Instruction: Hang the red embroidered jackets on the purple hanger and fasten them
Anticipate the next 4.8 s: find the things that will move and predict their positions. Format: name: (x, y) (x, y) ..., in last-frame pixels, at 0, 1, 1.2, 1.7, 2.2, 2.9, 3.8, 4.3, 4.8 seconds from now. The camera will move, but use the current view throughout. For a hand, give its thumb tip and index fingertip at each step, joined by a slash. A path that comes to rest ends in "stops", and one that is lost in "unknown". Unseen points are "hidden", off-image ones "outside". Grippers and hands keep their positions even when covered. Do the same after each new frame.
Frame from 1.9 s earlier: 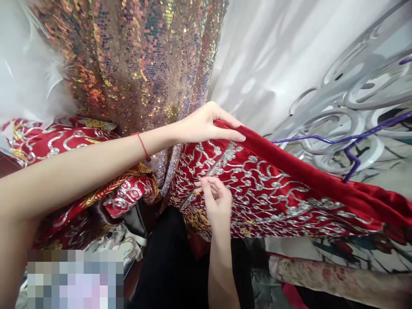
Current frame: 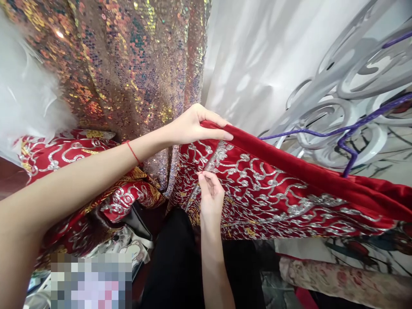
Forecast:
red skirt with silver embroidery: (261, 191) (260, 195) (258, 194) (254, 192) (256, 191) (266, 199) (294, 219) (316, 246) (280, 219)
left hand: (235, 142)/(236, 136) (231, 144)/(237, 136) (231, 145)/(237, 137) (232, 144)/(239, 138) (231, 142)/(237, 139) (238, 133)/(235, 138) (225, 157)/(212, 156) (195, 226)/(202, 225) (212, 243)/(219, 237)
right hand: (201, 174)/(200, 175) (200, 174)/(199, 178) (200, 171)/(198, 179) (203, 171)/(200, 174) (200, 175)/(199, 174) (214, 150)/(210, 153) (227, 161)/(228, 154) (239, 246)/(233, 248) (245, 259)/(237, 253)

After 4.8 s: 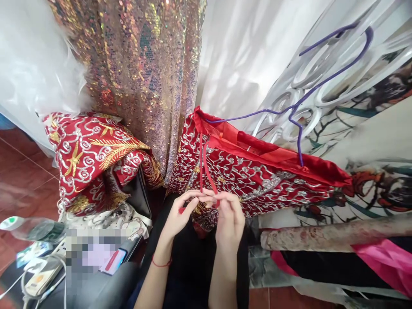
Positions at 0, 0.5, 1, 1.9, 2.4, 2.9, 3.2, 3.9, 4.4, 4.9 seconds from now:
red skirt with silver embroidery: (248, 176) (247, 178) (247, 178) (249, 178) (248, 179) (250, 179) (250, 181) (248, 181) (252, 181) (239, 185)
left hand: (199, 198)/(206, 197) (193, 198)/(202, 201) (194, 200)/(194, 205) (187, 170)/(188, 162) (195, 155)/(201, 154) (199, 150)/(194, 144) (200, 154)/(191, 146) (175, 166)/(176, 165) (198, 152)/(200, 160) (215, 121)/(215, 121)
right hand: (221, 201)/(215, 198) (190, 184)/(196, 176) (193, 184)/(194, 188) (197, 154)/(198, 151) (203, 156)/(196, 163) (200, 162)/(200, 159) (201, 163)/(198, 160) (209, 161)/(204, 160) (211, 158)/(204, 160) (225, 131)/(223, 125)

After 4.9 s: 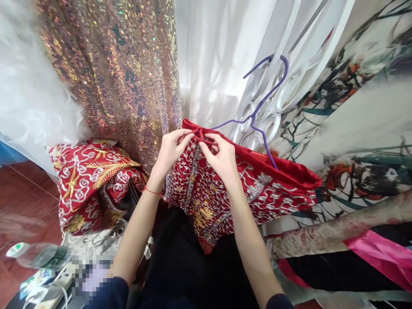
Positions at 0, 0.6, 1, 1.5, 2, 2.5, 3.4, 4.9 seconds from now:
red skirt with silver embroidery: (222, 191) (219, 189) (220, 190) (220, 193) (218, 195) (218, 200) (222, 195) (218, 183)
left hand: (193, 135)/(195, 134) (186, 131)/(187, 136) (183, 136)/(183, 137) (177, 135)/(180, 136) (194, 169)/(192, 165) (186, 153)/(184, 155) (177, 134)/(177, 132) (177, 128)/(176, 128)
right hand: (202, 142)/(201, 138) (211, 139)/(211, 141) (206, 138)/(201, 144) (197, 156)/(192, 159) (189, 160)/(183, 160) (197, 154)/(194, 154) (224, 156)/(218, 155) (267, 161)/(280, 146)

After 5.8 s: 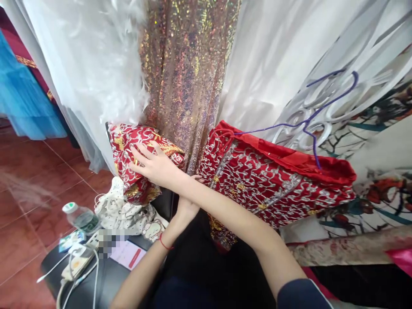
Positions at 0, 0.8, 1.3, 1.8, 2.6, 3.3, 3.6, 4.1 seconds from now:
red jacket with gold embroidery: (142, 161) (133, 186) (170, 146) (217, 214) (196, 148) (200, 164) (203, 147) (213, 167)
left hand: (203, 183)/(200, 177) (168, 186)/(172, 192) unknown
right hand: (145, 168)/(131, 164) (134, 153)/(131, 151) (186, 114)/(187, 108) (202, 176)/(200, 178) (224, 91)/(217, 92) (263, 130)/(256, 132) (270, 116)/(264, 118) (273, 126)/(263, 123)

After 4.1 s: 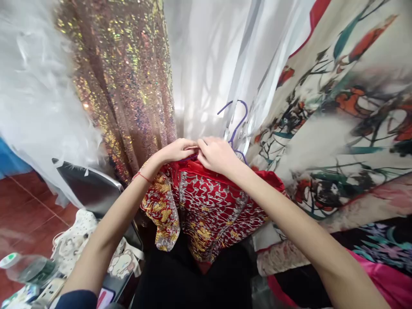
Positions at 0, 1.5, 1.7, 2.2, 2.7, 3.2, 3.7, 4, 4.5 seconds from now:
red jacket with gold embroidery: (162, 193) (168, 175) (167, 175) (169, 180) (167, 181) (166, 184) (156, 172) (158, 177) (152, 182)
left hand: (196, 152)/(197, 157) (172, 180)/(165, 175) (177, 168)/(162, 161) (177, 150)/(166, 150) (161, 165)/(160, 157) (166, 167)/(160, 160) (156, 141)/(158, 136) (158, 149)/(156, 144) (150, 162)/(140, 162)
right hand: (201, 151)/(198, 148) (236, 162)/(230, 170) unknown

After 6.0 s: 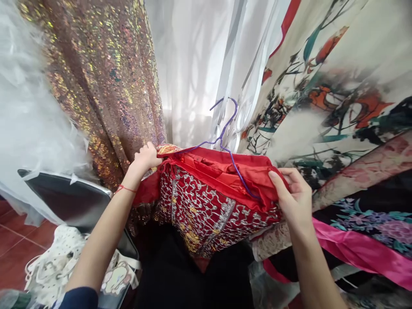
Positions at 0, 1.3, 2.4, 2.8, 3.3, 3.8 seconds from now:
red jacket with gold embroidery: (164, 167) (195, 172) (216, 178) (217, 186) (215, 194) (214, 198)
left hand: (164, 158)/(152, 147) (263, 210)/(247, 207) (229, 200)/(233, 197) (220, 188)/(222, 188) (204, 189)/(201, 193) (180, 201)/(174, 201)
right hand: (270, 172)/(270, 174) (282, 205)/(278, 201) (275, 177)/(270, 169) (279, 177)/(279, 192) (256, 211)/(271, 211) (217, 221)/(216, 218)

